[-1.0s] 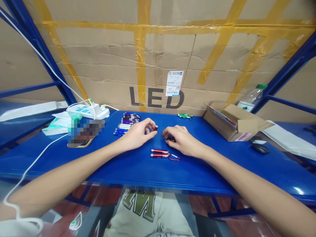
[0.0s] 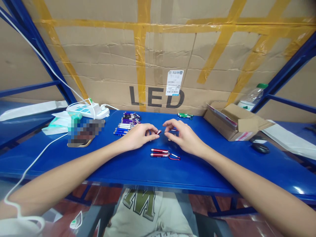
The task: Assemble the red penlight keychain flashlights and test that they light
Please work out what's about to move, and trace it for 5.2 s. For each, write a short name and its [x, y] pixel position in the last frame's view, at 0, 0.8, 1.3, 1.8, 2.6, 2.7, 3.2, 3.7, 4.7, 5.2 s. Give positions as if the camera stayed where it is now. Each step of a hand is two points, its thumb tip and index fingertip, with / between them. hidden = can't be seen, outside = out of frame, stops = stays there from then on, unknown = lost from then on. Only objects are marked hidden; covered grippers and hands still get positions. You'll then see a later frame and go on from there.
right hand: [167, 133]/[163, 128] [167, 132]/[163, 125] [166, 134]/[162, 127] [165, 134]/[162, 127] [165, 134]/[162, 129] [165, 134]/[162, 129] [166, 133]/[161, 126] [170, 134]/[165, 133] [170, 136]/[166, 136] [170, 135]/[166, 136]

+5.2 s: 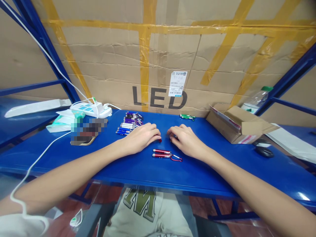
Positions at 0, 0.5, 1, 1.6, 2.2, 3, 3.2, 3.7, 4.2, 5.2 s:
red penlight body: [159, 139] [157, 134] [153, 128] [157, 126] [158, 127] [159, 136] stops
left hand: [161, 137]/[159, 138] [162, 136]/[160, 136] [156, 127]/[155, 126] [159, 129]/[158, 127] [160, 129]/[158, 129] [166, 142]/[163, 141] [166, 141]/[163, 140] [163, 142]/[165, 138] stops
right hand: [172, 136]/[168, 136] [171, 136]/[168, 136] [166, 142]/[157, 141] [167, 141]/[162, 140] [168, 140]/[162, 136] [167, 136]/[162, 127] stops

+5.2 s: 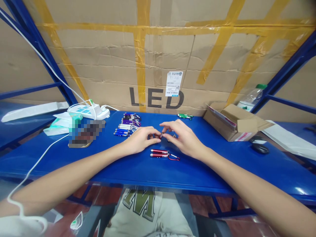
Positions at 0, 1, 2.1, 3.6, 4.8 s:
silver button battery: hidden [169, 140] [169, 140] [163, 133] hidden
left hand: [160, 140]/[162, 138] [159, 136]/[161, 135] [159, 135]/[162, 134] [160, 137]/[162, 136] [158, 134]/[161, 133]
right hand: [165, 134]/[160, 127] [169, 130]/[164, 132] [172, 133]/[167, 134] [165, 134]/[162, 133] [171, 140]/[169, 142]

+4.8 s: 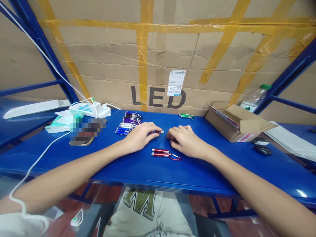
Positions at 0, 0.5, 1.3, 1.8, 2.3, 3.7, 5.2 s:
silver penlight end cap: [176, 135] [176, 135] [176, 135] hidden hidden [165, 132] [164, 132]
right hand: [172, 140]/[171, 141] [169, 134]/[165, 133] [167, 135]/[161, 130] [176, 132]/[175, 133] [176, 134]/[173, 135] [168, 132]/[163, 128] [169, 132]/[168, 135]

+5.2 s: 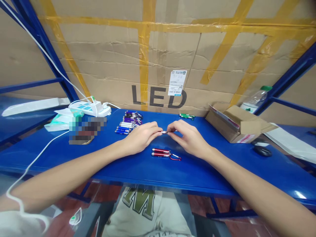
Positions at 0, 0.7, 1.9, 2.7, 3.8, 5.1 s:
left hand: [162, 133]/[164, 133] [162, 135]/[162, 133] [163, 132]/[164, 137] [161, 134]/[162, 133] [161, 130]/[161, 129] [159, 130]/[157, 129]
right hand: [170, 132]/[169, 135] [168, 136]/[172, 133] [170, 131]/[168, 133] [168, 132]/[169, 135] [166, 133]/[167, 131] [179, 133]/[180, 137]

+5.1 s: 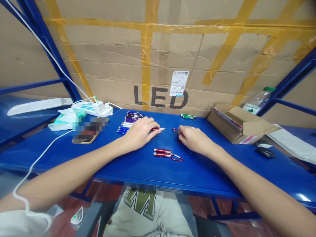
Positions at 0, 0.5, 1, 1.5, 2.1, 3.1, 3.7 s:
red penlight body: [157, 129] [156, 130] [157, 132] [158, 134] [158, 134] [160, 135] [161, 135]
red carabiner clip: [176, 130] [171, 140] [171, 140] [172, 139] [170, 137] [169, 134] [168, 133]
silver penlight end cap: [163, 129] [163, 130] [162, 132] [163, 134] [163, 134] [165, 135] [165, 135]
left hand: [161, 131]/[159, 130] [161, 132]/[159, 131] [161, 133]/[159, 132] [162, 134]/[159, 134] [162, 135]/[160, 135] [163, 135]/[163, 136] [164, 135]/[164, 139]
right hand: [181, 134]/[182, 138] [176, 138]/[174, 139] [174, 141]/[174, 141] [172, 137]/[175, 141] [172, 136]/[175, 139] [170, 136]/[166, 133] [170, 134]/[165, 133]

